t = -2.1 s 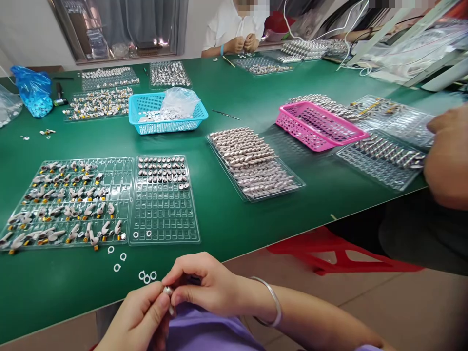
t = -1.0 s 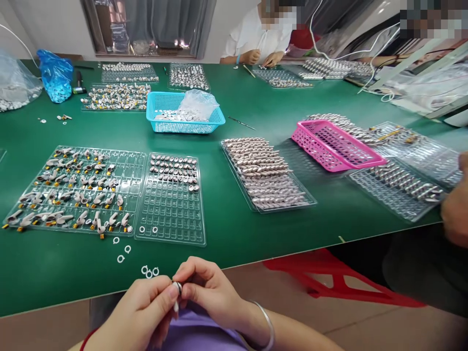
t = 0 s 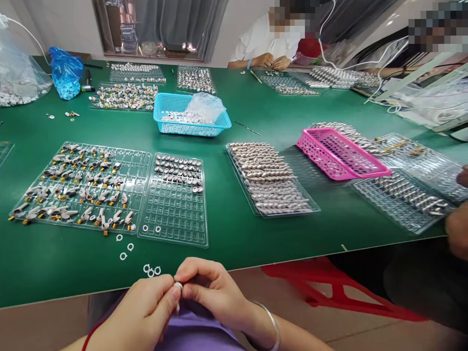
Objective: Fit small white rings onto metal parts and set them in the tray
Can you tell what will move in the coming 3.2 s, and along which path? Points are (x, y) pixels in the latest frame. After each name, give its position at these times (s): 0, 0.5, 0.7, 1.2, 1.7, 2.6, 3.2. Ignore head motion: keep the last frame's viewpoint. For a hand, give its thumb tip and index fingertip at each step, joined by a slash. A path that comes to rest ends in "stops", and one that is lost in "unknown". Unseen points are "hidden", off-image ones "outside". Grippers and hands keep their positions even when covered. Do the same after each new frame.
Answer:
left hand: (182, 286)/(173, 317) (181, 294)/(173, 321) (181, 294)/(169, 324) (179, 296)/(170, 320) (178, 294)/(167, 318) (176, 295)/(171, 319) (183, 298)/(169, 331)
right hand: (180, 293)/(179, 284) (180, 296)/(176, 291) (180, 297)/(175, 291) (184, 293)/(178, 291) (181, 292)/(174, 290) (189, 290)/(178, 293) (190, 293)/(179, 300)

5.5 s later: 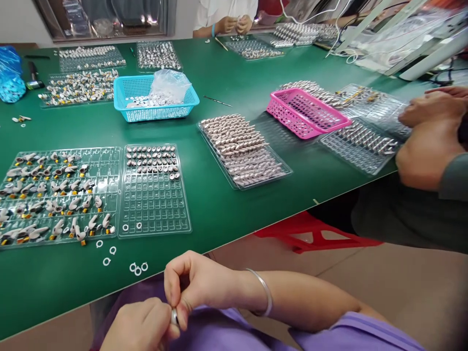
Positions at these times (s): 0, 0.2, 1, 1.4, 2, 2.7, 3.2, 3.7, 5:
white earbud with yellow insert: (174, 317) (171, 316) (156, 281) (155, 275) (156, 270) (155, 274) stops
left hand: (158, 322)/(166, 347) (158, 318)/(162, 344) (156, 277)/(159, 301) (154, 272)/(159, 297) (154, 270)/(163, 295) (156, 275)/(161, 289) (156, 275)/(161, 290) (154, 279)/(159, 298) (157, 279)/(159, 293)
right hand: (183, 339)/(177, 299) (178, 338)/(174, 298) (163, 283)/(156, 281) (160, 279)/(158, 264) (162, 268)/(160, 261) (164, 281)/(164, 263) (164, 280)/(163, 266) (164, 273)/(157, 268) (160, 284)/(157, 273)

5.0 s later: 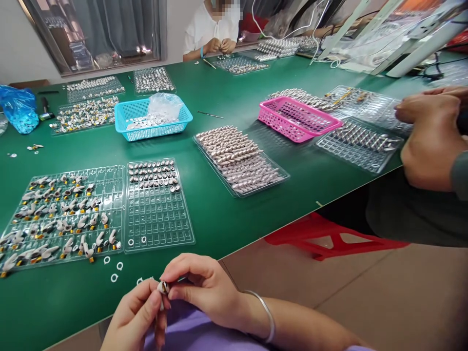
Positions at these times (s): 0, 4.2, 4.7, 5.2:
white earbud with yellow insert: (163, 291) (260, 142) hidden hidden
right hand: (167, 298)/(164, 286) (256, 140)/(254, 132) unknown

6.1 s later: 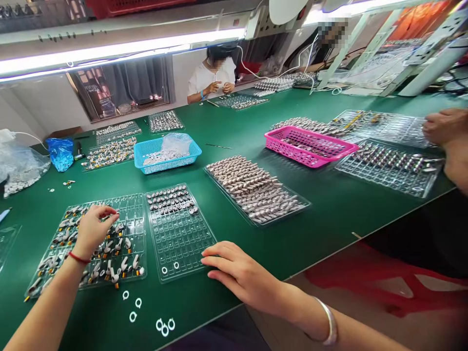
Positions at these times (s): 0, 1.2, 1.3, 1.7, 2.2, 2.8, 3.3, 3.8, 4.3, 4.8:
white earbud shell with yellow insert: (117, 214) (192, 301) (192, 301) (194, 301) (193, 301) (193, 301) (189, 319) (190, 324) (202, 299) (201, 273)
small white ring: hidden (180, 304) (180, 302) (182, 306) (184, 306) (181, 304) (182, 308) (183, 312) (189, 302) (189, 278)
left hand: (122, 214)/(119, 216) (178, 313)/(184, 308) (177, 313)/(183, 310) (176, 312)/(184, 309) (181, 312)/(188, 317) (175, 311)/(178, 311) (177, 305)/(183, 307) (179, 312)/(180, 326) (161, 307)/(163, 314) (161, 212)/(160, 214)
right hand: (210, 270)/(200, 265) (182, 307)/(184, 307) (181, 308)/(185, 308) (181, 312)/(185, 309) (183, 313)/(188, 309) (189, 304)/(190, 312) (189, 310)/(193, 315) (192, 318)/(194, 322) (197, 303)/(199, 310) (195, 278)/(196, 284)

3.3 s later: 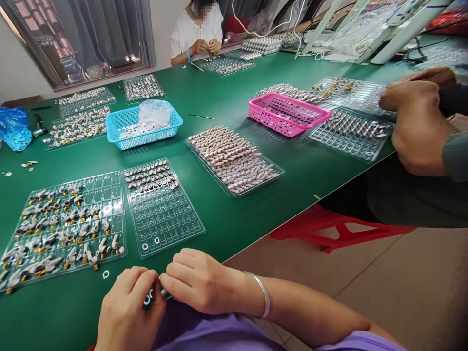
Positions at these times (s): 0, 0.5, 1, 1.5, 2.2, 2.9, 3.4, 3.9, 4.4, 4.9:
white earbud shell with yellow insert: (165, 292) (167, 297) (178, 273) (177, 249) (178, 267) (178, 279) (174, 283) (167, 277) stops
small white ring: (159, 283) (160, 287) (165, 279) (165, 255) (164, 272) (165, 283) (161, 286) hidden hidden hidden
round white earbud cap: hidden hidden hidden (135, 193) (156, 252) (153, 283) (155, 283) (158, 287) (159, 289) (159, 292)
left hand: (155, 281)/(160, 282) (156, 287)/(157, 299) (139, 284)/(142, 290) (137, 192)/(137, 194) (153, 254)/(155, 248) (158, 293)/(154, 278) (158, 291)/(156, 278) (158, 294)/(160, 282) stops
right hand: (165, 286)/(170, 287) (168, 292)/(170, 294) (172, 278)/(174, 284) (172, 255)/(173, 260) (171, 273)/(173, 276) (172, 287)/(173, 292) (169, 288)/(168, 294) (164, 285)/(170, 287) (165, 286)/(171, 289) (163, 293)/(161, 288)

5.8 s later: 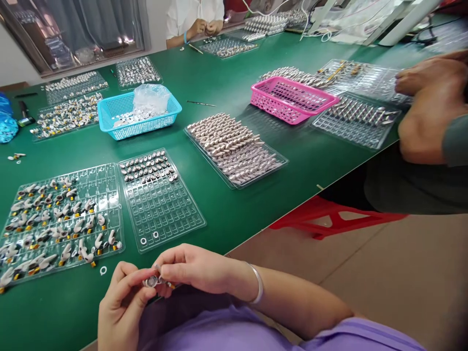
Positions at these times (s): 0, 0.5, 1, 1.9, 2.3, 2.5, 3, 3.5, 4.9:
white earbud shell with yellow insert: (160, 279) (165, 290) (164, 310) (163, 296) (162, 293) (161, 293) (161, 295) (160, 293) (156, 289)
round white earbud cap: (151, 282) (151, 291) (159, 292) (175, 295) (175, 294) (173, 297) (168, 311) (167, 306) hidden
left hand: (151, 284)/(155, 272) (147, 292)/(156, 282) (142, 298)/(162, 287) (153, 291)/(151, 290) (159, 298)/(151, 295) (162, 298)/(155, 296) (163, 293)/(154, 299) (162, 298)/(163, 288) (156, 295)/(157, 287)
right hand: (159, 276)/(157, 283) (166, 261)/(160, 287) (170, 315)/(157, 293) (171, 304)/(161, 285) (170, 299)/(161, 282) (167, 300)/(160, 282) (165, 303)/(162, 287) (163, 294)/(163, 293) (168, 303)/(166, 285)

